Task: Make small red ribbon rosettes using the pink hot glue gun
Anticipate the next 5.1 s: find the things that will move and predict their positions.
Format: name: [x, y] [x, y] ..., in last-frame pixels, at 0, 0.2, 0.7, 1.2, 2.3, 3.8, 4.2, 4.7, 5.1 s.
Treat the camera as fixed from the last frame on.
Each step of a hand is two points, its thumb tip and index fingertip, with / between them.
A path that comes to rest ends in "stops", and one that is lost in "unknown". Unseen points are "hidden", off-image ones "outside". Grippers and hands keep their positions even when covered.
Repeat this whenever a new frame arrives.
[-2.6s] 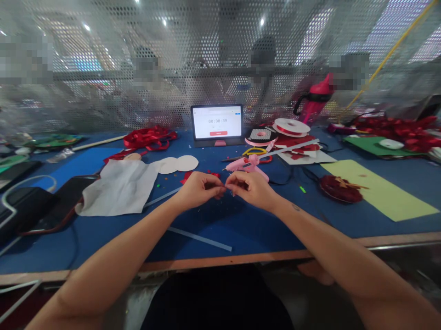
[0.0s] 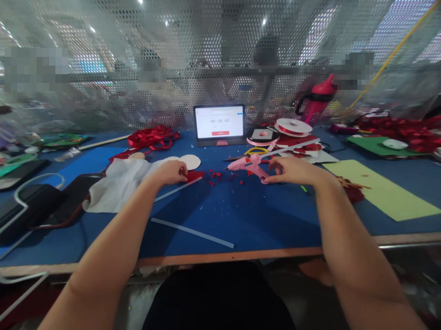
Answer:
pink hot glue gun: [249, 164] [250, 164] [250, 159] [261, 142] [257, 150] [255, 165] [257, 163] [254, 172] [253, 174]
small red ribbon piece: hidden hidden hidden [191, 172] [201, 165] [226, 194] stops
left hand: [184, 179]/[185, 179] [185, 178]/[188, 180] [188, 176]/[189, 177] [187, 173]/[190, 173] [199, 164]/[199, 166] [220, 196]/[219, 194] [220, 188]/[216, 187] [222, 190]/[217, 189] [217, 190]/[219, 189]
right hand: [264, 182]/[271, 174] [256, 183]/[264, 177] [252, 174]/[262, 174] [257, 158]/[260, 162] [252, 163]/[248, 163] [254, 178]/[253, 171] [254, 175]/[253, 167] [256, 185]/[255, 178] unknown

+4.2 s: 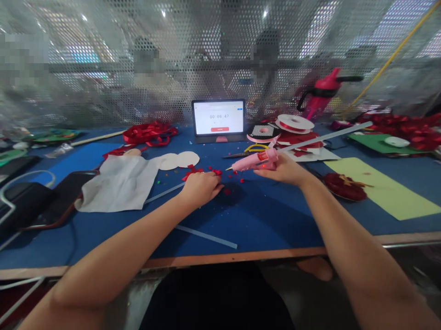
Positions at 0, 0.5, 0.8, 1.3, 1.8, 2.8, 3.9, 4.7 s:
pink hot glue gun: [258, 160] [255, 170] [254, 172] [252, 175] [252, 175] hidden [252, 158] [251, 157]
left hand: [219, 186]/[215, 185] [221, 188]/[216, 188] [216, 188]/[218, 188] [219, 195]/[224, 192] [218, 195]/[225, 193] [217, 195]/[223, 194] [219, 195]/[224, 195] [216, 195]/[219, 195]
right hand: [255, 174]/[254, 165] [256, 183]/[256, 176] unknown

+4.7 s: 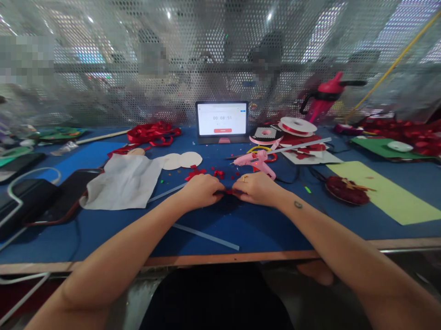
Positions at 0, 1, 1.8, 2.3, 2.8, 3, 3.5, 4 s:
small red ribbon piece: [229, 192] [231, 184] [233, 180] stops
left hand: [219, 195]/[222, 195] [229, 186]/[229, 185] [228, 180]/[231, 182] [231, 183]/[233, 185] [232, 182]/[232, 184] [231, 182]/[231, 183] stops
right hand: [238, 193]/[236, 192] [241, 184]/[242, 184] [239, 183]/[239, 180] [238, 184]/[236, 181] [240, 181]/[239, 182] stops

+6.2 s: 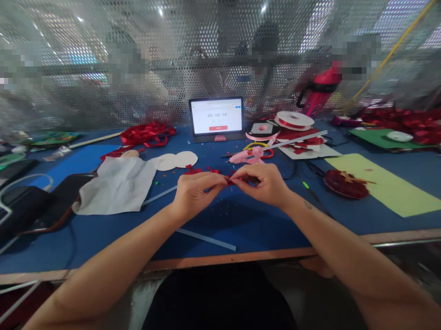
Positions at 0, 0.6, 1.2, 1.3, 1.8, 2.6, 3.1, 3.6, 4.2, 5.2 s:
right hand: [235, 181]/[233, 183] [235, 179]/[235, 180] [234, 182]/[232, 177] [234, 182]/[232, 178] [235, 182]/[233, 181] [235, 183]/[231, 182] [234, 189]/[232, 188] [239, 174]/[233, 170] [232, 183]/[229, 179] [230, 182]/[228, 177]

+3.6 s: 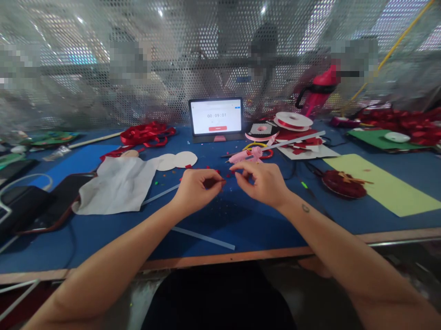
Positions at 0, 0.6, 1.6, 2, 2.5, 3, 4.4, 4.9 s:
small red ribbon piece: [223, 182] [227, 180] [225, 177] [226, 179] [199, 163] hidden hidden hidden
small red ribbon piece: hidden hidden hidden hidden hidden hidden [196, 161] [220, 188]
left hand: [223, 183]/[224, 186] [227, 182]/[225, 184] [223, 180]/[226, 179] [221, 183]/[228, 180] [199, 164]/[203, 158] [197, 171]/[198, 171] [197, 156]/[195, 159] [223, 183]/[220, 184]
right hand: [238, 174]/[232, 170] [231, 183]/[228, 179] [230, 182]/[227, 177] [229, 184]/[228, 181] [235, 173]/[233, 169] [253, 180]/[270, 185] [251, 164]/[253, 163] [251, 168]/[252, 166]

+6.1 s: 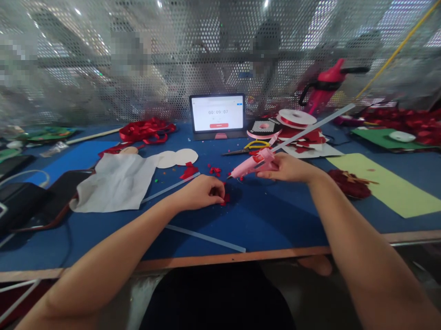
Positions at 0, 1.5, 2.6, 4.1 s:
pink hot glue gun: [256, 162] [259, 146] [262, 144] [259, 165]
small red ribbon piece: [226, 197] [229, 189] stops
left hand: [224, 201]/[223, 201] [213, 179]/[219, 175] [225, 189]/[226, 188] [223, 197]/[221, 198]
right hand: [257, 176]/[265, 174] [254, 158]/[256, 164] [257, 156]/[257, 161] [261, 179]/[270, 177]

